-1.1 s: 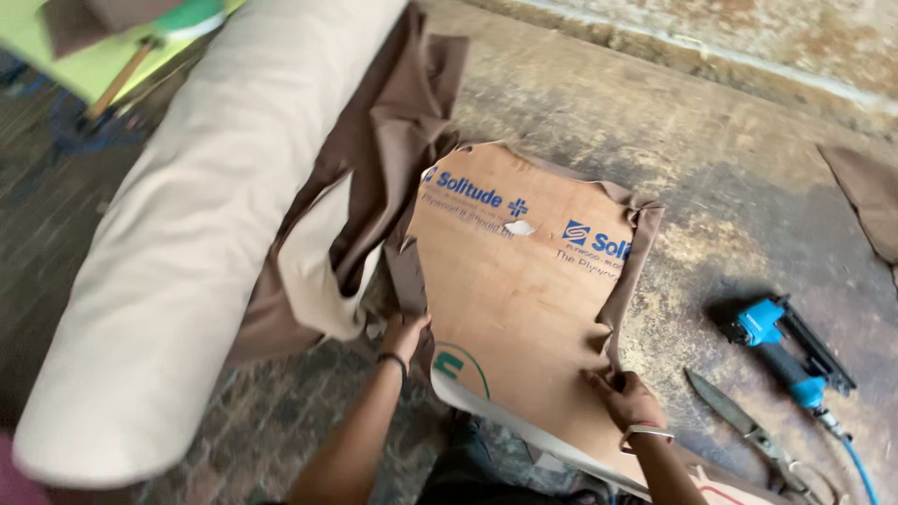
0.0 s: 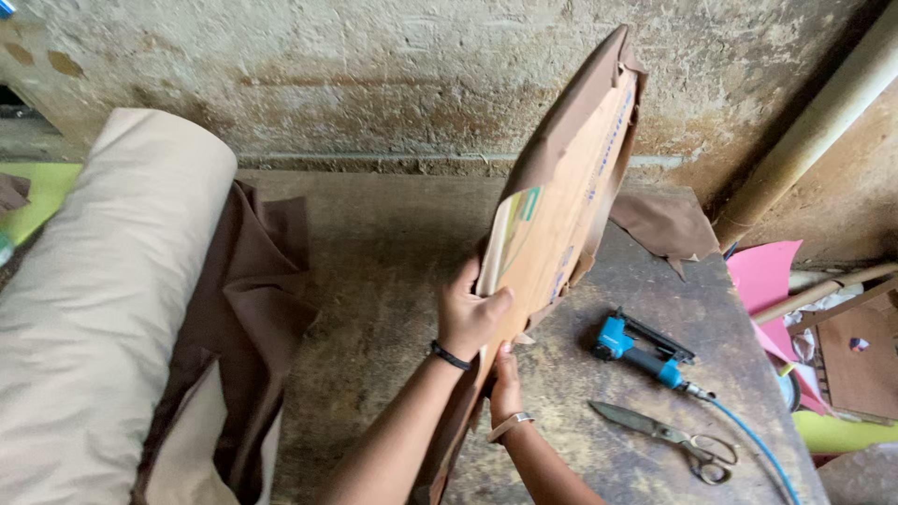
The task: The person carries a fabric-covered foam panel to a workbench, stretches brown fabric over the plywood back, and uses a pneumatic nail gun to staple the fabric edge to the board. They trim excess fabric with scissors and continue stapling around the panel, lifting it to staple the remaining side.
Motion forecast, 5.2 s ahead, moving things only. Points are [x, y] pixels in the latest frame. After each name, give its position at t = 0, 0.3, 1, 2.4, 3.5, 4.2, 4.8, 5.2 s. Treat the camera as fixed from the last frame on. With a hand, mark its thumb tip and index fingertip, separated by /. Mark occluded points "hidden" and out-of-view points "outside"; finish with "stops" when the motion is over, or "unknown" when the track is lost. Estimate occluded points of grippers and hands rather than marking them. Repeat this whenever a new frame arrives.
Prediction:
plywood panel with brown fabric cover: [540, 260] [538, 247] [558, 218] [548, 226] [547, 227] [535, 240] [540, 229] [554, 233]
blue pneumatic staple gun: [640, 349] [640, 349] [640, 349] [624, 339] [613, 239] [596, 362] [596, 362] [575, 379]
left hand: [504, 289]/[500, 263] [504, 293]/[501, 268] [534, 139]/[565, 107] [530, 187]/[519, 114] [539, 207]/[519, 112] [472, 233]/[493, 228] [520, 250]/[495, 182] [525, 267]/[502, 190]
right hand: [507, 346]/[484, 348] [507, 347]/[511, 350] [583, 196]/[580, 215] [602, 346]/[619, 313] [591, 257]/[590, 240] [519, 243]/[515, 261] [536, 248]/[515, 261] [558, 396]/[574, 366]

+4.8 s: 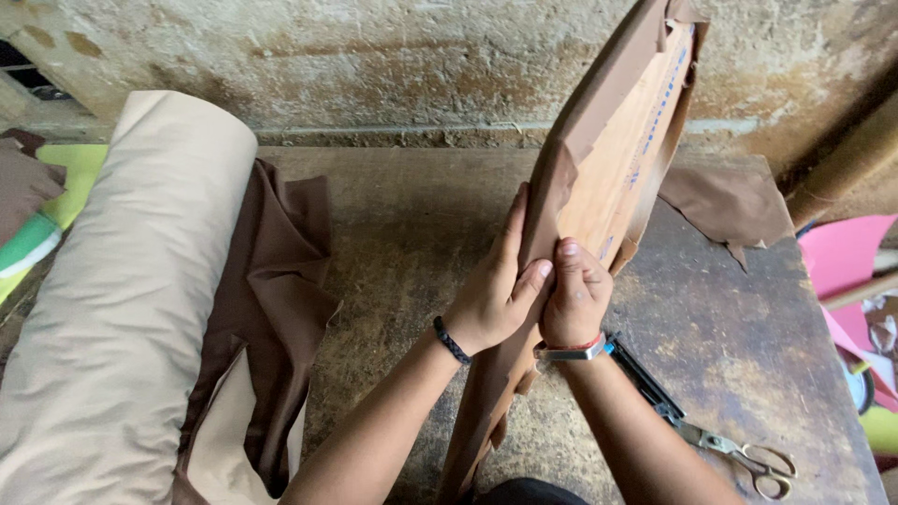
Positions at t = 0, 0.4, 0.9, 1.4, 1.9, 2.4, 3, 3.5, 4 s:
plywood panel with brown fabric cover: [575, 231] [592, 238] [583, 234] [576, 240] [562, 247] [564, 255] [571, 270] [564, 262] [564, 263]
blue pneumatic staple gun: [638, 382] [614, 371] [652, 274] [612, 305] [605, 373] [608, 403] [607, 384] [607, 357] [583, 353]
left hand: [550, 261]/[521, 181] [556, 275]/[529, 190] [545, 265]/[517, 181] [535, 276]/[510, 177] [484, 255]/[519, 237] [495, 295]/[522, 288] [520, 344]/[498, 276] [516, 329]/[493, 264] [514, 329]/[492, 260]
right hand: [571, 248]/[545, 262] [594, 388]/[613, 358] [624, 294]/[634, 252] [590, 325]/[596, 292] [573, 370]/[595, 349] [530, 319]/[521, 348] [567, 375]/[589, 375] [593, 365]/[603, 355] [568, 369]/[573, 332]

